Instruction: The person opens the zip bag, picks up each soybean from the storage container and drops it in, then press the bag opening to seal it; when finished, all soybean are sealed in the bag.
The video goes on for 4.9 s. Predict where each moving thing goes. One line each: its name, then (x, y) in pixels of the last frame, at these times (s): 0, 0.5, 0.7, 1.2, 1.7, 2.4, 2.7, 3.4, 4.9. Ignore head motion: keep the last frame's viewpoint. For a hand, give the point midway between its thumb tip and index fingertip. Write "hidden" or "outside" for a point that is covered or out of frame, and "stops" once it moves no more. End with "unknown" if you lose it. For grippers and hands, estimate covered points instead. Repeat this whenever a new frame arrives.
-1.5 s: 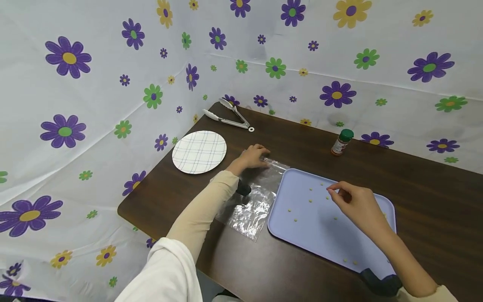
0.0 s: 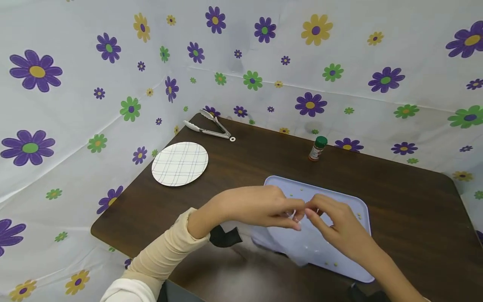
clear plastic zip bag: (260, 252) (275, 260) (278, 261) (282, 238) (277, 232) (280, 217) (284, 220) (287, 212) (263, 247)
left hand: (297, 227) (306, 229) (307, 233) (298, 214) (303, 223) (306, 224) (304, 225) (294, 222) (271, 204)
right hand: (306, 216) (306, 228) (306, 235) (314, 232) (309, 232) (305, 221) (305, 222) (324, 218) (304, 232)

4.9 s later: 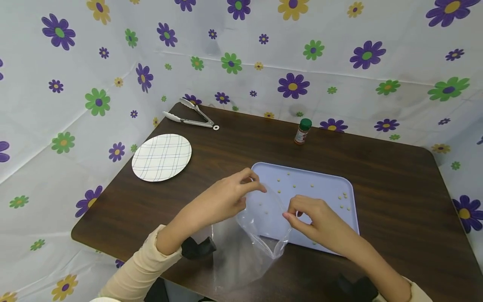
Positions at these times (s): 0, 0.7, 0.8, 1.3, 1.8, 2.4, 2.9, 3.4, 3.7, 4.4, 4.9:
clear plastic zip bag: (248, 239) (243, 246) (242, 246) (243, 244) (246, 245) (249, 249) (246, 247) (244, 245) (243, 245) (246, 247) (242, 245)
soybean: (294, 186) (294, 186) (294, 186) (293, 186) (270, 184) (268, 182) hidden hidden hidden hidden hidden
soybean: (288, 175) (288, 175) (288, 175) (288, 175) hidden hidden hidden (287, 175) (288, 176) (242, 201) hidden
left hand: (254, 196) (247, 200) (248, 199) (248, 199) (248, 193) (249, 194) (244, 196) (244, 198) (244, 200) (247, 195) (240, 195)
right hand: (287, 222) (307, 175) (303, 177) (296, 188) (271, 186) (266, 184) (287, 174) (289, 176) (289, 178) (243, 206) (277, 158)

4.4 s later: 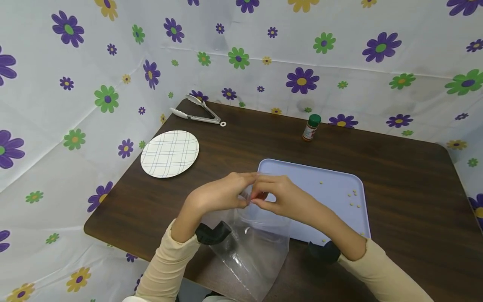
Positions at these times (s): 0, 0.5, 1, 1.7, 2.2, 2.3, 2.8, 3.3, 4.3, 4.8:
soybean: (287, 177) (287, 177) (284, 177) (275, 163) (254, 186) hidden hidden hidden hidden hidden
soybean: (287, 189) (287, 189) (287, 189) (287, 189) (287, 189) (287, 189) (287, 189) (286, 187) (250, 196) hidden
right hand: (252, 204) (286, 155) (285, 175) (276, 164) (255, 189) (262, 180) (291, 175) (287, 189) (251, 200) (258, 194)

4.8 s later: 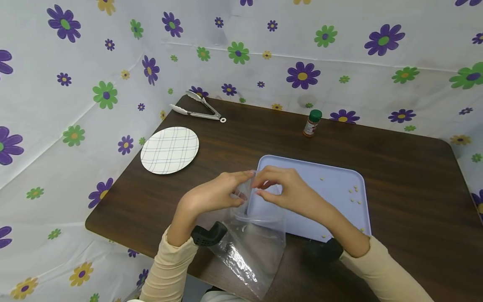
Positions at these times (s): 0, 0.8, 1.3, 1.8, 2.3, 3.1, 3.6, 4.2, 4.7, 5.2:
soybean: (321, 179) (321, 179) (316, 176) (247, 186) hidden hidden hidden hidden hidden hidden
soybean: (311, 198) (311, 198) (311, 198) (311, 198) (311, 198) (311, 196) (278, 184) hidden hidden hidden
left hand: (249, 189) (248, 190) (247, 190) (249, 190) (244, 189) (244, 189) (248, 190) (248, 189) (239, 189) (238, 189)
right hand: (257, 191) (322, 178) (319, 177) (255, 191) (274, 171) (313, 197) (280, 188) (255, 195) (270, 184) (270, 197)

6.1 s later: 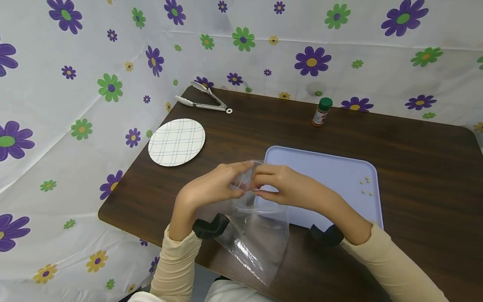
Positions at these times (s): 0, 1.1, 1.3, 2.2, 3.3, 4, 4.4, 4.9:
soybean: hidden (282, 195) (283, 194) (255, 179) hidden hidden hidden hidden
soybean: (334, 229) (334, 229) (334, 229) (334, 229) (334, 229) (333, 218) (299, 176) (255, 197)
right hand: (256, 195) (280, 199) (281, 196) (257, 183) (334, 234) (335, 221) (301, 182) (262, 185)

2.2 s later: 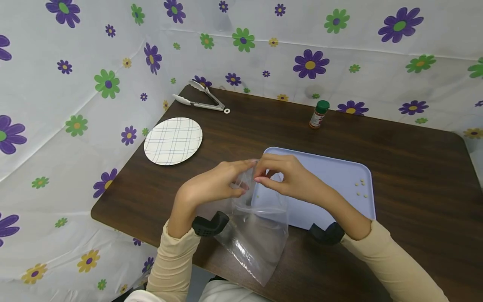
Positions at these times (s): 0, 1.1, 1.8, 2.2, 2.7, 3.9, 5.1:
soybean: hidden (331, 228) (329, 219) (298, 177) (254, 197) hidden hidden
right hand: (256, 183) (330, 235) (331, 222) (300, 182) (261, 186) (334, 230) (328, 176)

